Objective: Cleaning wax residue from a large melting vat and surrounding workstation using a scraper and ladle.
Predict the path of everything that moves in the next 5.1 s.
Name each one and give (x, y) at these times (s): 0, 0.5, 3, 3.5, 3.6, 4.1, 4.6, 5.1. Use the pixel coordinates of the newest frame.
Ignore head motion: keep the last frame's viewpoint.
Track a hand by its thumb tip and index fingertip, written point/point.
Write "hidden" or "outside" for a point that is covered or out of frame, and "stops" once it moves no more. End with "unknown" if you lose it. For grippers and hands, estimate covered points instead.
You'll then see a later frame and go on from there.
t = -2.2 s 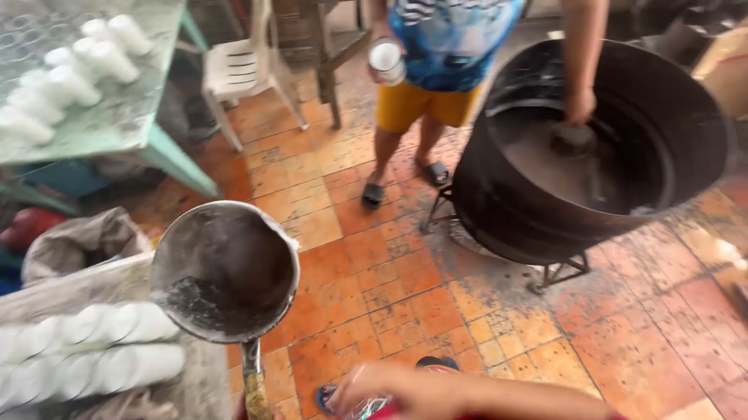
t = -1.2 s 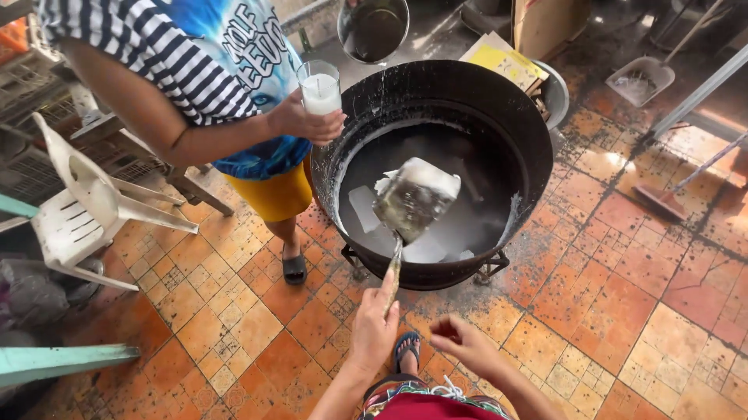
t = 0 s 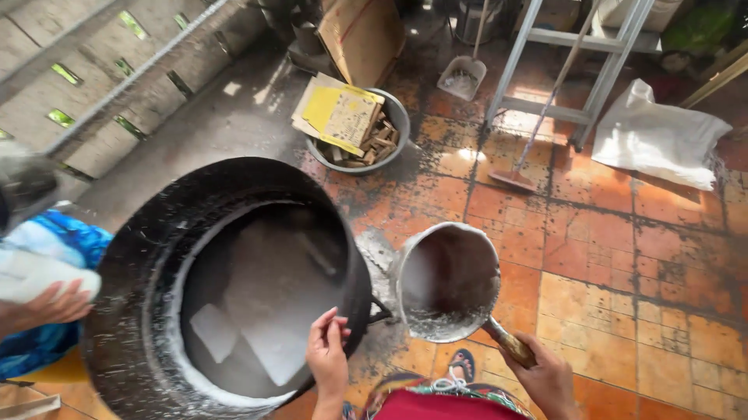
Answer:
metal ladle pot with wooden handle: (449, 285) (516, 157) outside outside outside (361, 94) (290, 160) (250, 237)
red-handled scraper: hidden hidden outside outside (426, 3) (449, 136) (367, 211) (271, 341)
left hand: (333, 323)/(336, 312) (412, 176)/(415, 171) outside outside (442, 8)/(426, 3) (465, 125)/(449, 142) (386, 204)/(366, 219) (290, 344)/(280, 349)
right hand: (501, 356)/(511, 342) (548, 209)/(558, 207) outside outside outside (420, 75)/(409, 95) (352, 151)/(341, 166) (304, 232)/(316, 236)

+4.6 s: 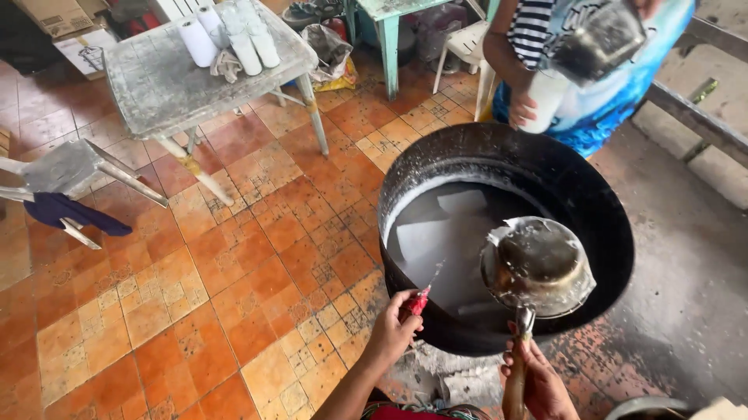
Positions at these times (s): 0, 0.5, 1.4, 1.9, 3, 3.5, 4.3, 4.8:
metal ladle pot with wooden handle: (535, 270) (471, 208) (423, 188) (424, 198) (421, 208) (431, 203) (431, 212) (433, 219)
red-handled scraper: (422, 295) (374, 184) (393, 142) (400, 141) (408, 142) (411, 136) (408, 132) (403, 126)
left hand: (417, 316)/(418, 294) (364, 194)/(366, 188) (397, 140)/(393, 138) (404, 141)/(403, 140) (411, 146)/(412, 140) (413, 138)/(414, 133) (407, 139)/(408, 132) (404, 130)/(406, 123)
right hand: (523, 346)/(512, 325) (453, 251)/(445, 261) (412, 222)/(411, 234) (414, 228)/(412, 244) (410, 234)/(414, 248) (416, 233)/(423, 249) (421, 249)/(431, 264) (422, 258)/(432, 270)

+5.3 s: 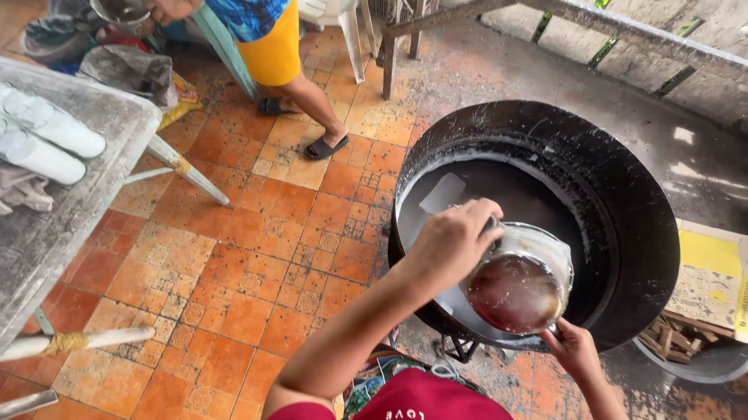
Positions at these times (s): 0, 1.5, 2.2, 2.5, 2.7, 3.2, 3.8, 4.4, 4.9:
metal ladle pot with wooden handle: (519, 280) (529, 286) (523, 298) (524, 297) (516, 299) (529, 292) (536, 284) (546, 270) (535, 284)
red-handled scraper: (491, 225) (485, 220) (518, 225) (515, 222) (532, 221) (504, 214) (507, 215) (478, 219) (494, 211)
left hand: (500, 236)/(497, 218) (508, 214)/(503, 226) (548, 224)/(533, 236) (548, 224)/(532, 236) (564, 226)/(545, 236) (534, 214)/(529, 226) (534, 208)/(527, 221) (496, 210)/(496, 222) (515, 205)/(501, 221)
right hand: (540, 332)/(552, 341) (542, 337)/(549, 360) (541, 340)/(559, 356) (544, 346)/(551, 351) (541, 340)/(552, 345) (544, 341)/(558, 353) (543, 335)/(548, 352) (538, 324)/(540, 346) (545, 338)/(547, 359)

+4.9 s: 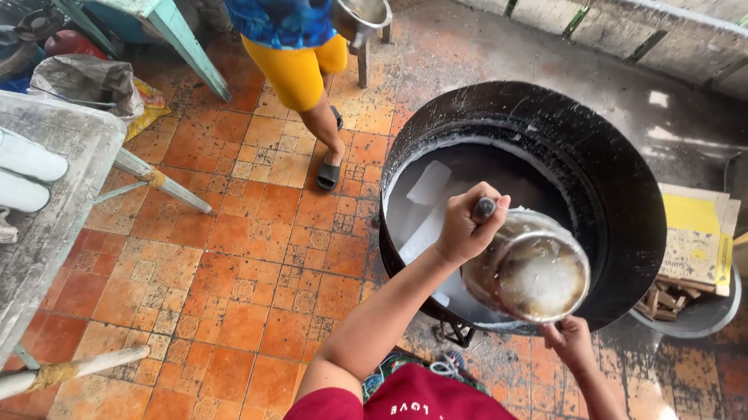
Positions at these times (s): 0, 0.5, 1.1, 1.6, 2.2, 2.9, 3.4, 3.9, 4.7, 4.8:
metal ladle pot with wooden handle: (528, 268) (523, 251) (506, 248) (508, 245) (532, 238) (528, 240) (540, 247) (525, 238) (499, 251) (496, 252)
red-handled scraper: (484, 209) (456, 205) (459, 194) (460, 175) (492, 183) (477, 183) (500, 194) (466, 197) (444, 234) (432, 236)
left hand: (505, 201)/(492, 219) (474, 193)/(468, 205) (471, 196)/(471, 192) (475, 177)/(475, 172) (506, 184)/(504, 182) (487, 190)/(491, 183) (529, 191)/(515, 193) (484, 188)/(481, 196) (451, 243)/(447, 231) (442, 237)/(437, 229)
right hand: (542, 321)/(546, 341) (530, 304)/(536, 330) (503, 298)/(510, 325) (509, 294)/(517, 326) (519, 288)/(523, 318) (525, 291)/(530, 320) (533, 298)/(535, 326) (526, 292)/(529, 314) (499, 311)/(517, 322) (495, 311)/(515, 324)

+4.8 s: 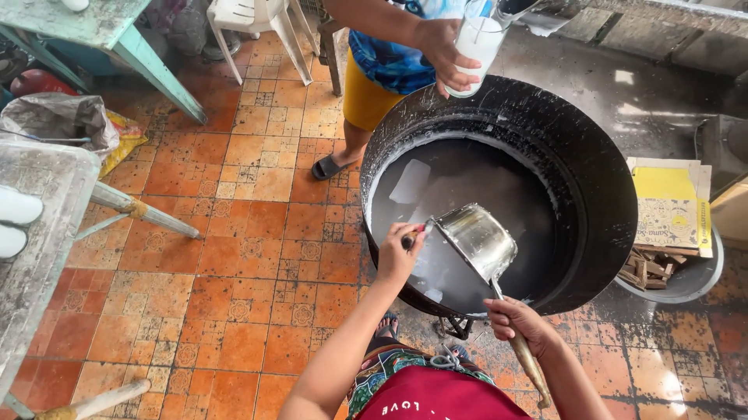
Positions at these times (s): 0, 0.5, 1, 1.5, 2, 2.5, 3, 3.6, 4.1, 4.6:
metal ladle pot with wooden handle: (478, 244) (505, 237) (481, 251) (481, 244) (503, 226) (479, 241) (476, 246) (488, 256) (494, 254) (506, 243)
red-handled scraper: (414, 236) (455, 263) (435, 208) (423, 206) (438, 227) (488, 273) (498, 275) (486, 251) (468, 224) (450, 212)
left hand: (424, 235)/(418, 228) (458, 282)/(456, 261) (434, 222)/(432, 201) (430, 219)/(430, 201) (421, 245)/(421, 242) (472, 286)/(482, 270) (480, 297)/(490, 274) (464, 255)/(481, 256) (456, 225)/(468, 220) (443, 235)/(437, 216)
right hand: (484, 302)/(504, 312) (497, 299)/(506, 306) (511, 304)/(532, 317) (511, 300)/(527, 286) (516, 279)/(505, 278) (494, 301)/(489, 297) (491, 306)/(493, 304) (506, 314)/(509, 315) (521, 314)/(522, 310) (518, 303)/(522, 304)

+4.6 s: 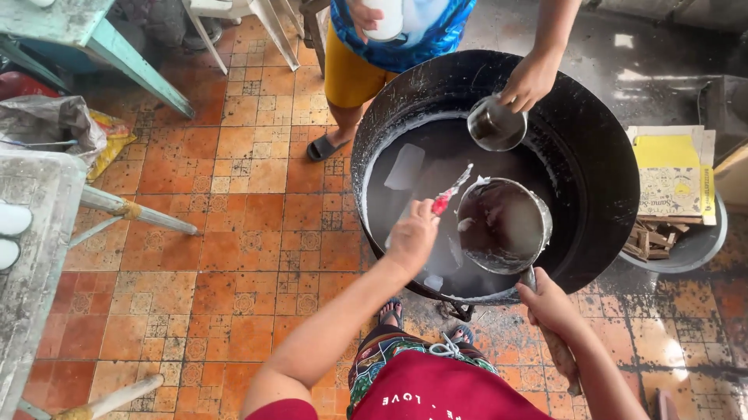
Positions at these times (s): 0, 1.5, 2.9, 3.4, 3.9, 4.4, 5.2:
metal ladle pot with wooden handle: (504, 228) (494, 222) (491, 233) (494, 231) (494, 232) (486, 227) (497, 225)
red-handled scraper: (444, 199) (446, 232) (447, 231) (449, 243) (435, 206) (481, 249) (491, 228)
left hand: (439, 223)/(432, 204) (440, 247)/(430, 239) (445, 240)/(432, 229) (455, 256)/(436, 248) (446, 212)/(422, 210) (472, 269)/(468, 255) (489, 246)/(478, 236)
right hand: (518, 288)/(522, 288) (512, 284)/(514, 280) (506, 299)/(512, 285) (512, 288)/(514, 280) (514, 276)/(505, 277) (495, 286)/(491, 282) (507, 287)/(505, 290)

